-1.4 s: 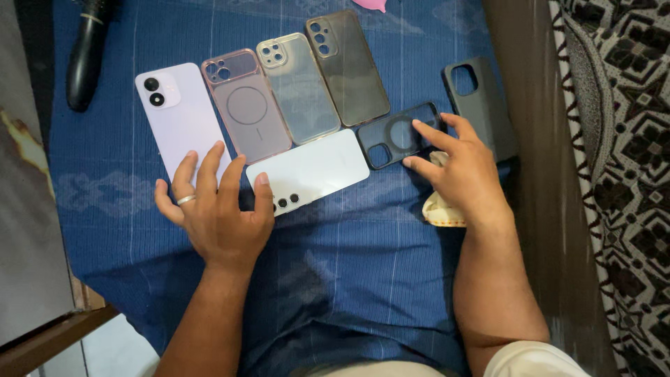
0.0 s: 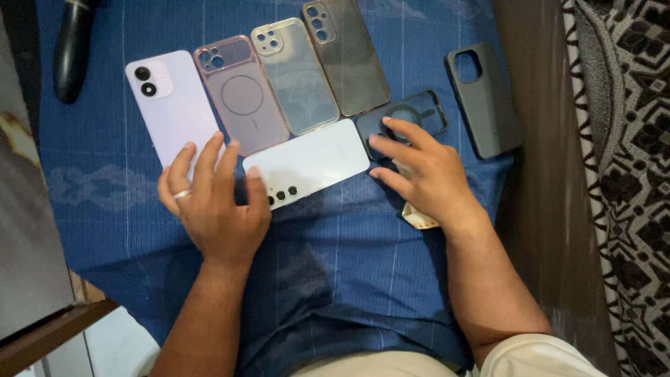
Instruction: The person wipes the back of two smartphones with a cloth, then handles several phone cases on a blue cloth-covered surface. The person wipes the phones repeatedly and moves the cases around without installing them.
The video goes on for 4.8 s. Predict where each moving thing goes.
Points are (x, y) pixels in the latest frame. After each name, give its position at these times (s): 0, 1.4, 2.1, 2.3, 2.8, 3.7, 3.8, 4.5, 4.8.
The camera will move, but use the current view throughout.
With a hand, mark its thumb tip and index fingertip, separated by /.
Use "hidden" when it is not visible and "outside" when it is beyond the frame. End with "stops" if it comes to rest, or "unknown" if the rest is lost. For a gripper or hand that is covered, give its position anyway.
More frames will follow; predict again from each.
black-rimmed phone case with magnetic ring: (403, 123) (395, 128) (401, 129) (401, 129) (419, 150) (409, 17) (419, 41) stops
pale yellow cloth: (419, 214) (417, 200) (428, 196) (428, 197) (453, 192) (442, 115) (388, 154) (218, 211) (213, 208)
left hand: (253, 172)/(235, 149) (231, 179)/(224, 157) (236, 178)/(223, 155) (236, 178)/(224, 156) (235, 176)/(213, 146) (245, 177)/(222, 149) (301, 223)/(257, 169) (230, 209)/(215, 198) (229, 205)/(212, 191)
right hand: (375, 177)/(376, 139) (376, 173)/(386, 122) (390, 171)/(411, 111) (390, 170)/(410, 113) (420, 181)/(428, 126) (410, 66)/(417, 40) (376, 101)/(382, 87) (304, 141)/(292, 90) (266, 115)/(213, 25)

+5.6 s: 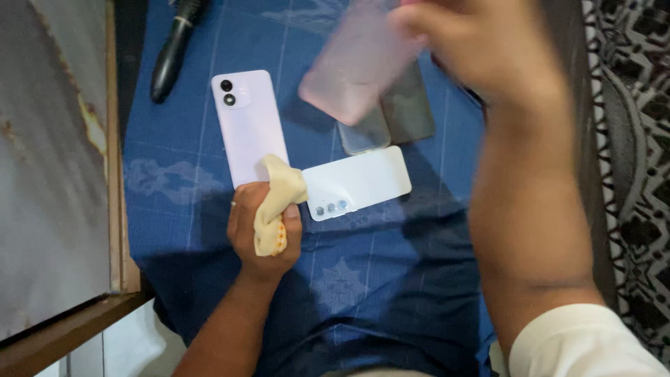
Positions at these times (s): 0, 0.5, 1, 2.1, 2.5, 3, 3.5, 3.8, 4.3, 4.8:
black-rimmed phone case with magnetic ring: (499, 86) (499, 86) (499, 86) (499, 86) (499, 86) (499, 86) (499, 86) (499, 86) (499, 86) (502, 59)
pink translucent phone case: (361, 58) (462, 176) (445, 170) (443, 163) (443, 162) (442, 162) (444, 160) (445, 160) (451, 155) (451, 155)
pale yellow cloth: (275, 203) (283, 207) (282, 209) (292, 213) (293, 215) (294, 215) (294, 216) (297, 214) (290, 209) (275, 208)
left hand: (291, 203)/(274, 186) (299, 206)/(285, 189) (296, 207)/(284, 188) (305, 210)/(293, 195) (307, 212)/(293, 196) (308, 212)/(293, 198) (307, 212)/(292, 200) (309, 212)/(296, 201) (307, 207)/(288, 196) (293, 205)/(262, 192)
right hand: (403, 18)/(407, 6) (484, 174)/(509, 144) (423, 208)/(436, 173) (413, 207)/(429, 171) (413, 204)/(429, 171) (412, 204)/(431, 168) (417, 207)/(432, 170) (417, 207)/(438, 163) (458, 157)/(483, 125) (473, 89)/(505, 40)

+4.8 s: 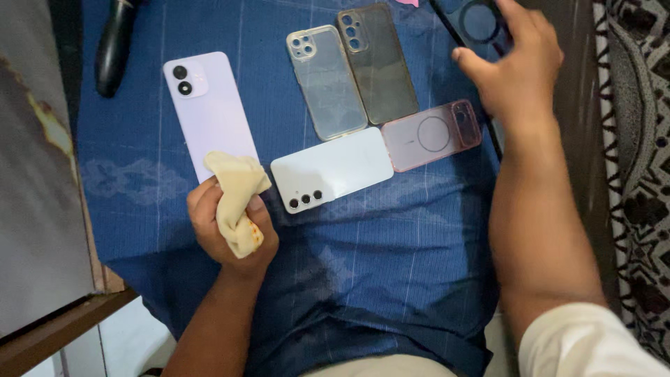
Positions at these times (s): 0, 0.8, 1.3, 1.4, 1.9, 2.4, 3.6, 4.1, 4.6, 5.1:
black-rimmed phone case with magnetic ring: (476, 21) (257, 101) (246, 104) (249, 104) (264, 107) (270, 102) stops
clear phone case: (327, 83) (327, 83) (327, 83) (327, 83) (327, 83) (327, 83) (327, 71) (353, 41) (343, 49) (338, 46)
smoky brown translucent phone case: (377, 64) (377, 64) (377, 64) (377, 64) (377, 64) (377, 64) (397, 29) outside outside outside
pale yellow cloth: (237, 201) (210, 206) (212, 206) (211, 207) (215, 205) (215, 205) (228, 203) (235, 204) stops
left hand: (257, 196)/(221, 184) (230, 209)/(195, 197) (234, 207)/(208, 191) (233, 210)/(201, 194) (236, 205)/(200, 193) (238, 203)/(201, 191) (248, 205)/(210, 186) (256, 199)/(242, 180) (254, 203)/(220, 188) (257, 202)/(233, 181)
right hand: (456, 59)/outside (250, 137)/(266, 77) (284, 178)/(269, 132) (279, 193)/(271, 141) (283, 203)/(278, 146) (367, 87)/(375, 43) (327, 113)/(351, 65) (395, 74)/(367, 28) (378, 67)/(344, 32) (390, 47)/outside

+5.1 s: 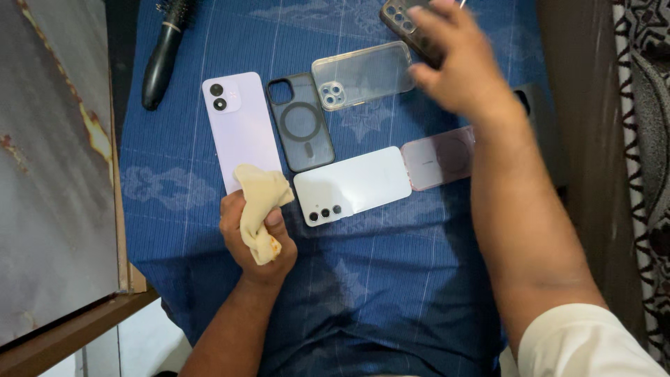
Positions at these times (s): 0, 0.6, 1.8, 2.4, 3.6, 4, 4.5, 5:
black-rimmed phone case with magnetic ring: (299, 121) (299, 121) (299, 121) (299, 121) (299, 121) (299, 121) (299, 121) (295, 96)
smoky brown translucent phone case: (424, 29) (448, 71) (441, 33) (427, 92) (376, 116) (378, 114) (384, 117) (375, 103)
pale yellow cloth: (261, 210) (261, 206) (275, 211) (267, 210) (279, 211) (279, 214) (368, 238) (407, 99)
left hand: (280, 209)/(259, 189) (279, 206)/(251, 188) (298, 209)/(267, 195) (292, 230)/(271, 196) (298, 234)/(275, 197) (300, 238)/(275, 200) (344, 309)/(345, 219) (350, 170)/(313, 130)
right hand: (408, 76)/(409, 17) (479, 108)/(460, 51) (479, 107)/(501, 64) (446, 128)/(443, 72) (401, 137)/(397, 115) (397, 136)/(395, 110) (384, 229)/(359, 206) (418, 109)/(422, 89)

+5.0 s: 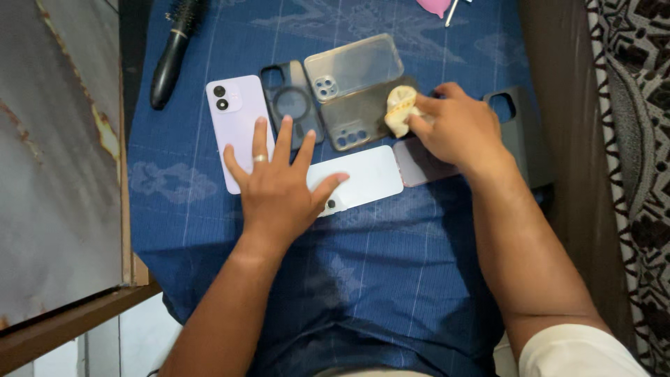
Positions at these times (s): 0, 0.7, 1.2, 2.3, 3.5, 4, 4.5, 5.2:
black-rimmed phone case with magnetic ring: (292, 105) (285, 55) (215, 85) (464, 62) (428, 65) stops
smoky brown translucent phone case: (371, 113) (362, 73) (306, 113) stops
pale yellow cloth: (402, 110) (384, 80) (314, 163) (445, 100) (447, 167) (416, 175) (416, 175) (499, 103)
left hand: (345, 175)/(310, 137) (304, 99)/(295, 54) (165, 103)/(137, 56) (328, 204)/(296, 147) (296, 191)/(285, 161) (308, 155)/(298, 138) (297, 153)/(297, 142) (277, 146)/(261, 129)
right hand: (411, 119)/(416, 101) (381, 98)/(402, 96) (326, 174)/(312, 144) (463, 54)/(486, 73) (400, 228)/(407, 170) (354, 219)/(351, 190) (356, 215)/(353, 189) (499, 67)/(517, 21)

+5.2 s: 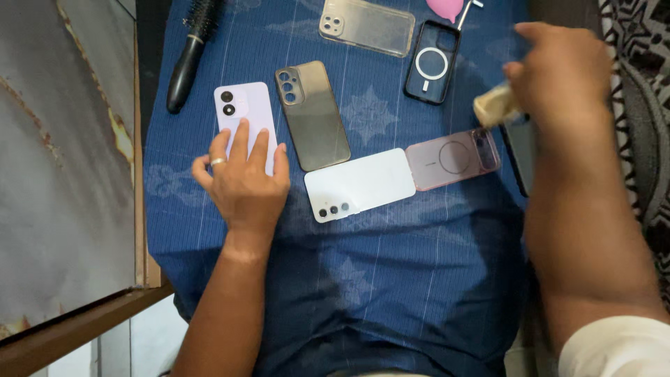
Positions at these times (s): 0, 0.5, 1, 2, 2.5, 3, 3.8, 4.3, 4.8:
black-rimmed phone case with magnetic ring: (432, 62) (425, 55) (413, 67) (389, 119) (423, 96) (459, 70) stops
clear phone case: (366, 26) (366, 26) (366, 26) (366, 26) (366, 26) (361, 19) (388, 112) (389, 128) (395, 129)
pale yellow cloth: (498, 105) (496, 62) stops
left hand: (279, 148)/(263, 132) (281, 159)/(259, 133) (281, 155)/(261, 130) (341, 215)/(322, 159) (344, 216)/(324, 168) (344, 220)/(322, 167) (344, 213)/(322, 165) stops
right hand: (498, 70)/(515, 25) (417, 96)/(429, 95) (450, 72)/(450, 78) (373, 139)/(360, 116) (401, 111)/(396, 87) (347, 60)/(350, 4) (390, 139)/(373, 107) (382, 138)/(367, 93) (394, 112)/(377, 86)

